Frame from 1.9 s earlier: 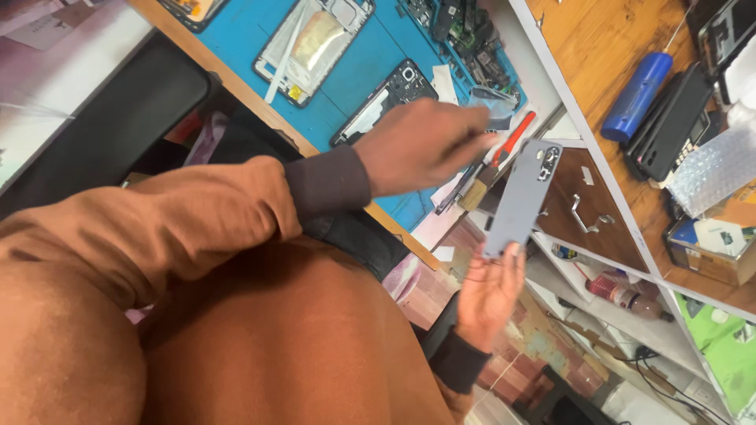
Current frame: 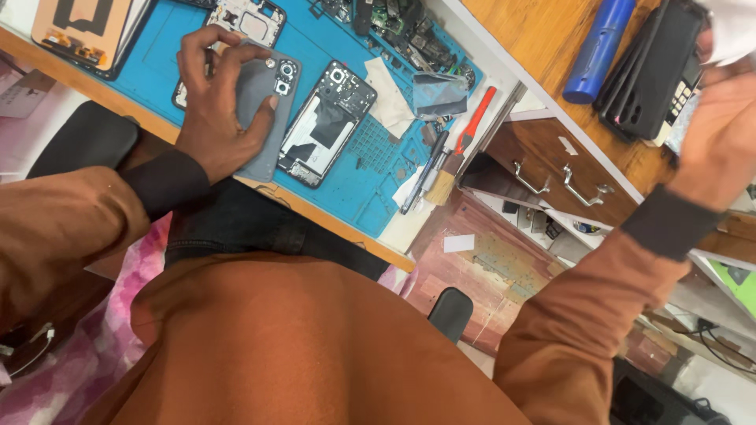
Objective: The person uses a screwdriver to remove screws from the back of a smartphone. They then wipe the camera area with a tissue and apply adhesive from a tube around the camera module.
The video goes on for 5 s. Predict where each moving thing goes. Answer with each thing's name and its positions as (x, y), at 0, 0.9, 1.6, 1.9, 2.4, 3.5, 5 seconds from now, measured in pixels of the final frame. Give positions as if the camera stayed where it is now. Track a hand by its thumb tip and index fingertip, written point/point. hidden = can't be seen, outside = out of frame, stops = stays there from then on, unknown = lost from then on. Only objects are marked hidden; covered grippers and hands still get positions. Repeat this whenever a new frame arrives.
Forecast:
grey phone back cover: (265, 116) (142, 58) stops
white tissue: hidden (386, 133) (368, 113) (384, 133) (372, 135) (368, 89) (332, 61)
left hand: (266, 101)/(258, 63) (364, 120)/(360, 113) (356, 122)/(348, 60) (361, 139)/(376, 104) (344, 160)/(336, 125) (312, 115)/(314, 97) (310, 130)/(315, 113)

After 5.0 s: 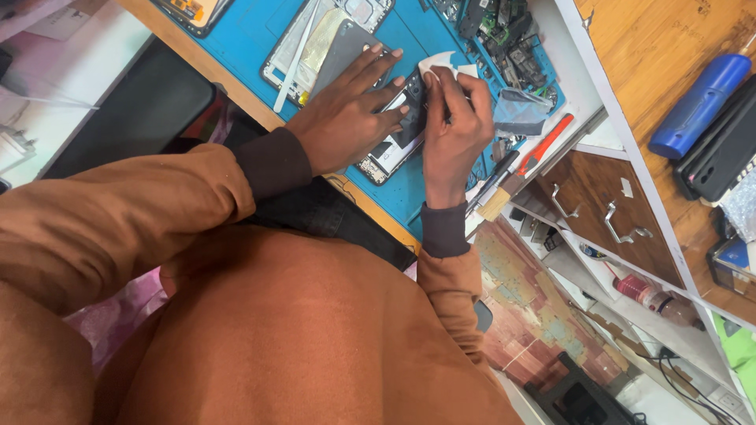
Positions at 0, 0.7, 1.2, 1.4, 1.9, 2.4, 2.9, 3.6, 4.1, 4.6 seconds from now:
white tissue: (438, 66) (443, 68) (441, 68) (437, 70) (434, 67) (467, 87) (464, 94) (446, 83) (437, 91) (428, 96)
right hand: (433, 79)/(441, 66) (438, 68)/(444, 61) (442, 68)/(447, 62) (434, 75)/(440, 66) (429, 84)/(435, 70) (476, 89)/(473, 88) (469, 95)/(469, 85) (433, 92)/(439, 72) (433, 94)/(432, 77) (425, 106)/(423, 91)

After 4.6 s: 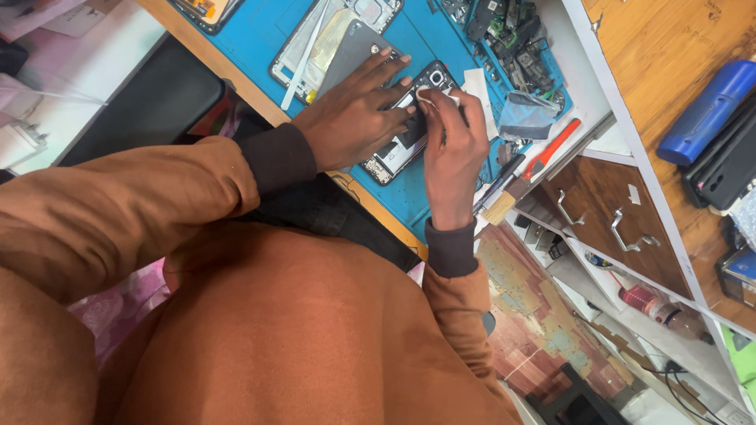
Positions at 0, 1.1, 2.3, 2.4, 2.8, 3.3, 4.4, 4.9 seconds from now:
white tissue: (435, 96) (457, 94) (468, 85) (467, 87) (443, 89) (442, 95) (455, 84) (460, 86)
right hand: (432, 106)/(430, 91) (449, 92)/(450, 81) (458, 81)/(460, 71) (462, 80)/(462, 72) (436, 85)/(438, 75) (434, 86)/(435, 77) (441, 75)/(443, 65) (453, 78)/(456, 68)

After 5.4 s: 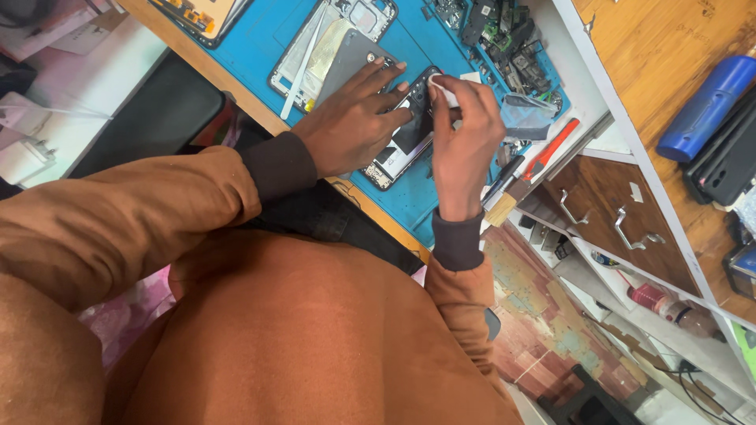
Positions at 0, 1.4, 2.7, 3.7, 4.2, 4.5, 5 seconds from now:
white tissue: (445, 91) (430, 107) (594, 112) hidden hidden hidden hidden
right hand: (434, 88)/(434, 77) (429, 107)/(427, 95) (593, 127)/(616, 108) unknown

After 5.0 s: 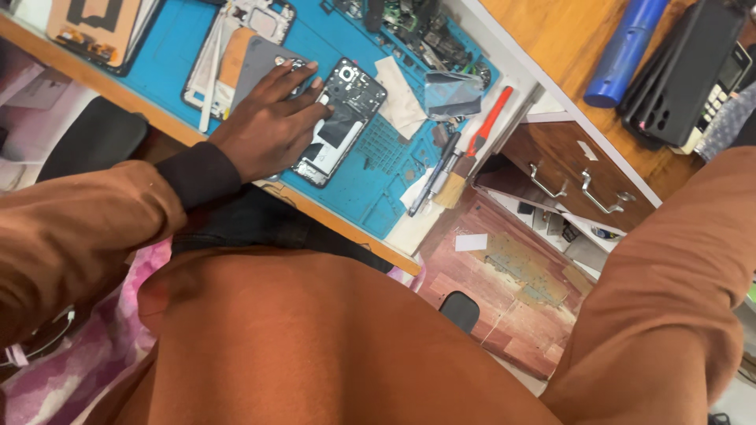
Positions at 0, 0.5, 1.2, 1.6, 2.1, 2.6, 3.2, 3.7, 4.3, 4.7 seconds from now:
grey phone back cover: (262, 73) (262, 73) (285, 91) (282, 72) (282, 62) (287, 86) (375, 123) (427, 159) (478, 171) (486, 180)
left hand: (309, 127)/(323, 107) (292, 107)/(304, 91) (300, 131)/(292, 73) (292, 102)/(263, 47) (271, 97)/(261, 49) (261, 104)/(269, 47) (344, 163)/(360, 104) (406, 208)/(404, 128) (321, 166)/(384, 58) (309, 161)/(372, 53)

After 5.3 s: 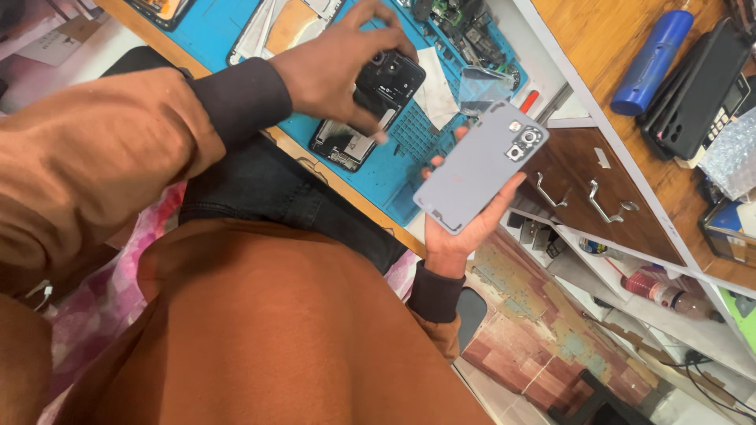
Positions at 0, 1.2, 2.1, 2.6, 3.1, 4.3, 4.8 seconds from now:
grey phone back cover: (481, 168) (470, 178) (401, 173) (376, 147) (366, 114) (454, 296) (450, 330)
adhesive tube: hidden hidden hidden hidden (529, 5) (392, 314) (389, 338)
left hand: (373, 131)/(410, 54) (391, 120)/(388, 30) (400, 165)/(388, 121) (389, 155)/(362, 80) (396, 120)/(409, 115) (444, 335)/(407, 312) (426, 380)/(397, 347)
right hand: (523, 181)/(494, 131) (524, 187)/(485, 140) (459, 171)/(413, 157) outside (552, 37)/(576, 13) (472, 183)/(481, 169) (388, 160)/(406, 161)

